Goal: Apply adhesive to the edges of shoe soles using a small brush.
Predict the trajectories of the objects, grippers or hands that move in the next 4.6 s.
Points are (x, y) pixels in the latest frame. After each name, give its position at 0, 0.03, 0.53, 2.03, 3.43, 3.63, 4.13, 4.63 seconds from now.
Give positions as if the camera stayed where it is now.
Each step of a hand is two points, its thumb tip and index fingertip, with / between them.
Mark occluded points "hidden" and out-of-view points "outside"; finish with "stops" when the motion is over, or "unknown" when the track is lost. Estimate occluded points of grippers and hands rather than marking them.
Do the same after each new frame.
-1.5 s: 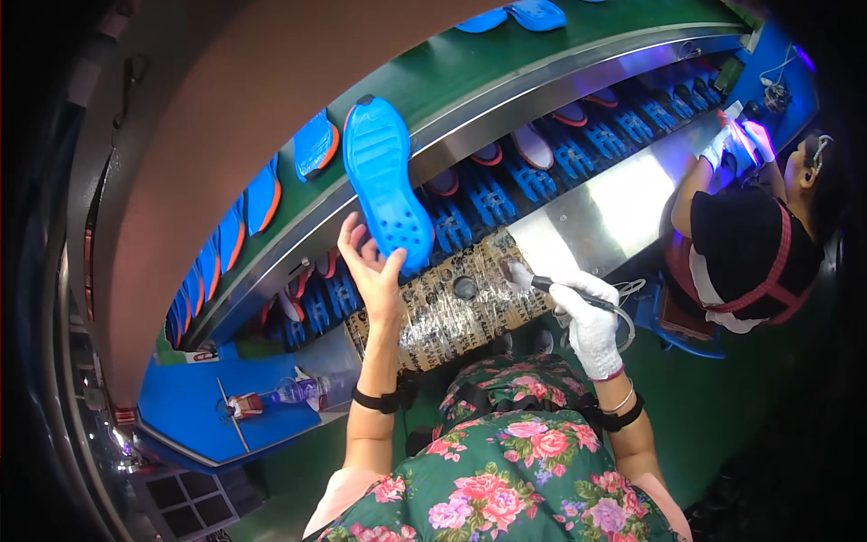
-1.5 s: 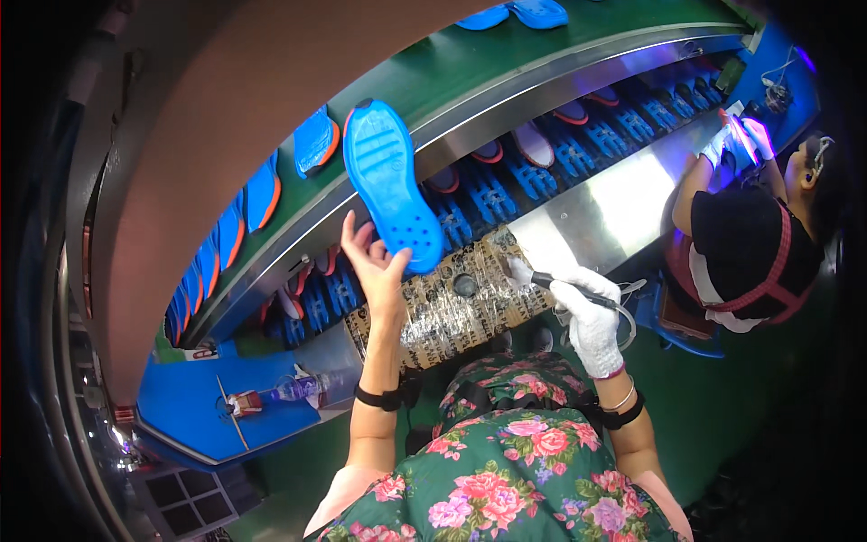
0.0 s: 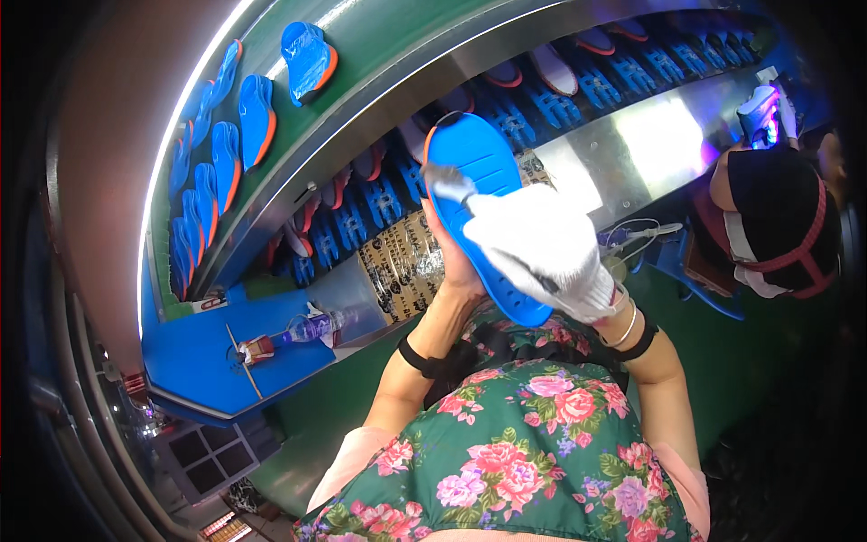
small adhesive brush with tube: (481, 206) (473, 221) (486, 226) (502, 288) (520, 227) (519, 224) (497, 174) (478, 227)
blue shoe sole with orange rim: (485, 210) (482, 212) (458, 205) (482, 209) (492, 199) (483, 189) (492, 202) (468, 182)
left hand: (415, 203)/(481, 176) (415, 207)/(478, 178) (385, 196)/(452, 164) (416, 148)/(518, 167) (427, 200)/(494, 184) (420, 215)/(500, 177) (448, 226)/(505, 202) (422, 200)/(499, 166)
right hand: (504, 239)/(490, 220) (503, 241)/(490, 224) (503, 254)/(492, 234) (510, 326)/(503, 311) (532, 251)/(530, 233) (533, 247)/(530, 231) (519, 234)/(495, 201) (505, 251)/(495, 230)

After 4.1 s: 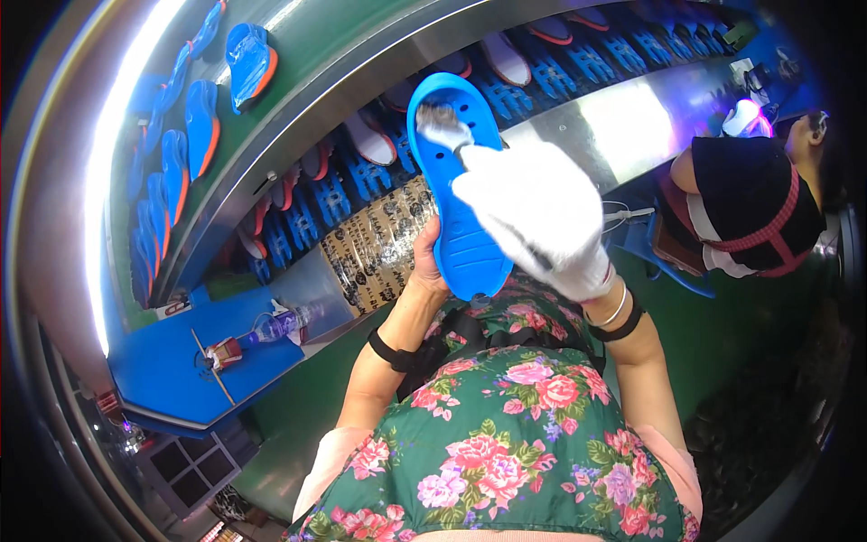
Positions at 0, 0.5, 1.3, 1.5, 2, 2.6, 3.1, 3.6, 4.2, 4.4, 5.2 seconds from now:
small adhesive brush with tube: (469, 156) (448, 211) (455, 241) (449, 252) (454, 272) (458, 247) (451, 269) (448, 269) (450, 233) (481, 258) (498, 218)
blue shoe sole with orange rim: (458, 187) (434, 166) (401, 155) (401, 145) (416, 142) (454, 139) (448, 139) (423, 132) (424, 159) (400, 151) (294, 39)
left hand: (413, 213)/(471, 188) (387, 187)/(464, 151) (347, 168)/(435, 121) (341, 167)/(434, 119) (354, 156)/(449, 125) (378, 151)/(473, 130) (371, 149)/(467, 124) (356, 143)/(455, 123) (376, 169)/(447, 153) (340, 172)/(430, 139) (258, 69)/(314, 18)
right hand: (492, 216)/(468, 183) (476, 235)/(466, 214) (470, 255)/(465, 238) (464, 282)/(451, 268) (474, 284)/(468, 276) (479, 283)/(460, 272) (472, 281)/(463, 271) (470, 268)/(463, 257) (468, 263)/(449, 253) (499, 274)/(493, 258) (509, 230)/(505, 210)

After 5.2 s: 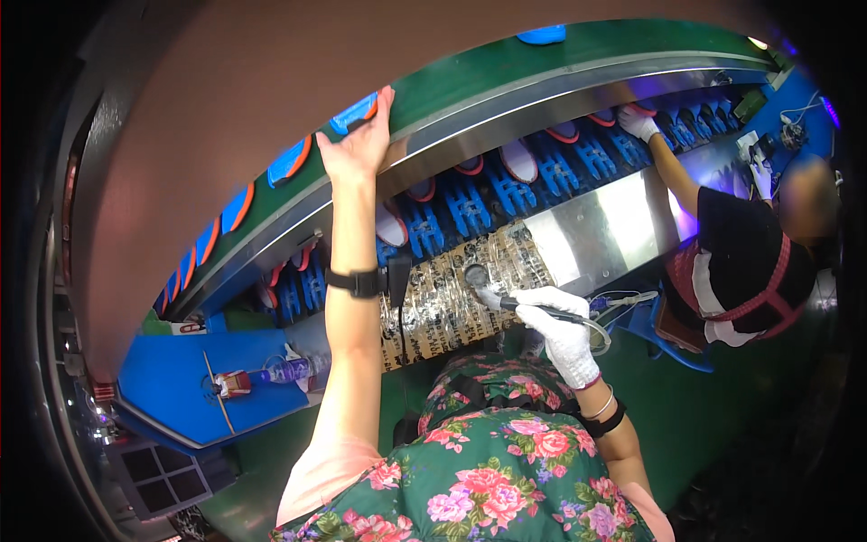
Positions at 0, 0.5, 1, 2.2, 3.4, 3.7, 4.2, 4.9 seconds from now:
small adhesive brush with tube: (513, 304) (534, 287) (556, 291) (568, 266) (530, 263) (539, 269) (514, 322) (522, 338)
blue shoe sole with orange rim: hidden hidden (403, 55) (511, 283) (494, 281) (487, 276) (481, 260) (473, 248)
left hand: (315, 130)/(371, 94) (438, 42)/(404, 16) (407, 74)/(392, 64) (436, 262)/(529, 244) (430, 260)/(495, 240) (424, 257)/(482, 233) (416, 249)/(511, 262) (408, 231)/(497, 235)
right hand: (522, 314)/(519, 297) (536, 299)/(536, 284) (562, 301)/(561, 288) (575, 286)/(580, 269) (536, 309)/(533, 289) (542, 309)/(541, 289) (523, 346)/(520, 334) (533, 366)/(527, 354)

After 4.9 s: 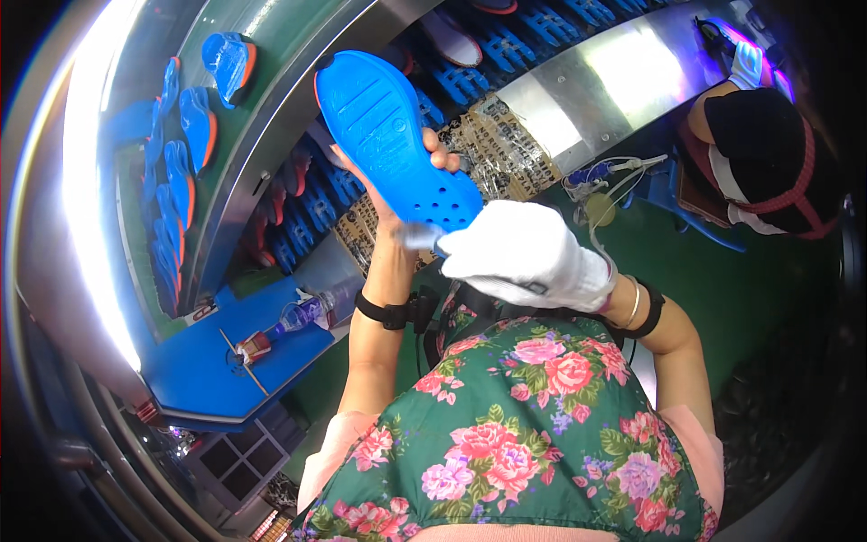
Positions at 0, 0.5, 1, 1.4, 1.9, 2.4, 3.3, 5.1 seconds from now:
small adhesive brush with tube: (447, 245) (469, 232) (487, 249) (513, 180) (516, 174) (479, 144) (477, 134) (491, 231)
blue shoe sole with orange rim: (393, 152) (436, 149) (454, 150) (495, 170) (470, 160) (481, 160) (421, 125) (483, 117)
left hand: (322, 159)/(413, 131) (356, 118)/(466, 111) (396, 114)/(483, 125) (467, 173)/(497, 169) (411, 185)/(478, 151) (448, 173)/(494, 152) (379, 141)/(460, 92) (406, 130)/(492, 118)
right hand: (473, 275)/(452, 265) (491, 271)/(474, 260) (508, 252)/(499, 236) (531, 200)/(525, 184) (532, 198)/(532, 183) (508, 185)/(482, 161) (496, 181)/(486, 155) (515, 271)/(497, 260)

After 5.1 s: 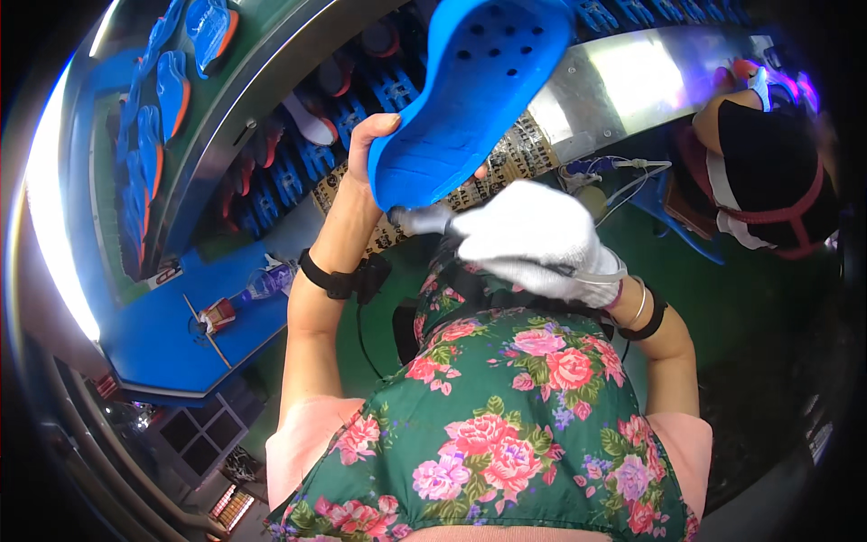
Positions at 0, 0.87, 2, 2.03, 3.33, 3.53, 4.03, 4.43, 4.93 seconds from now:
small adhesive brush with tube: (458, 225) (455, 229) (479, 205) (486, 213) (505, 158) (525, 154) (542, 151) (559, 131) (558, 108)
blue shoe sole with orange rim: (467, 102) (435, 76) (418, 79) (410, 80) outside stops
blue shoe sole with orange rim: hidden hidden hidden hidden hidden outside outside (388, 45) (496, 132)
left hand: (382, 107)/(477, 104) (347, 93)/(473, 71) (357, 102)/(449, 70) (346, 103)/(443, 66) outside outside outside (384, 76)/(369, 46) (425, 113)/(490, 94)
right hand: (478, 269)/(460, 257) (475, 243)/(465, 222) (509, 191)/(502, 174) (514, 205)/(510, 187) (515, 166)/(512, 151) (532, 166)/(530, 151) (549, 159)/(548, 144) (563, 144)/(564, 126) (576, 139)/(576, 106)

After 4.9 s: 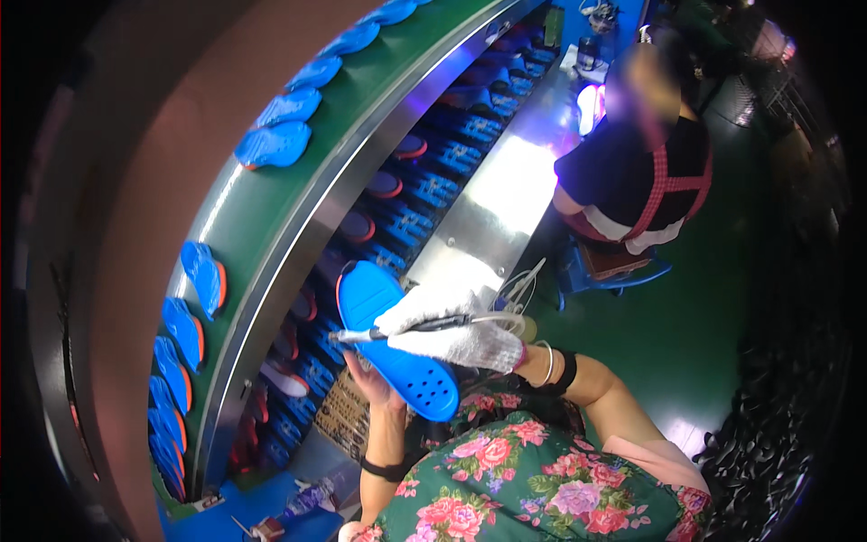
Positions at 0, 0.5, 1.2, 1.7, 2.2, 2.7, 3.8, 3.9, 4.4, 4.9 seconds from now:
small adhesive brush with tube: (382, 333) (378, 295) (369, 359) (381, 348) (393, 379) (406, 377) (422, 387) (423, 362) (423, 311) (429, 332)
blue shoe sole with orange rim: (393, 344) (401, 339) (391, 349) (382, 350) (364, 344) (355, 347) (399, 329) (403, 330) (413, 340) (423, 333)
left hand: (343, 355)/(379, 320) (337, 346)/(377, 302) (331, 363)/(373, 317) (323, 358)/(361, 318) (311, 355)/(375, 316) (302, 355)/(355, 314) (348, 299)/(408, 296) (348, 301)/(412, 294) (368, 326)/(417, 306) (383, 338)/(415, 324)
right hand: (402, 342)/(391, 325) (404, 324)/(388, 304) (401, 367)/(382, 357) (406, 372)/(389, 361) (416, 397)/(399, 391) (430, 401)/(413, 394) (436, 385)/(428, 378) (434, 364)/(427, 356) (439, 314)/(431, 303) (444, 341)/(436, 331)

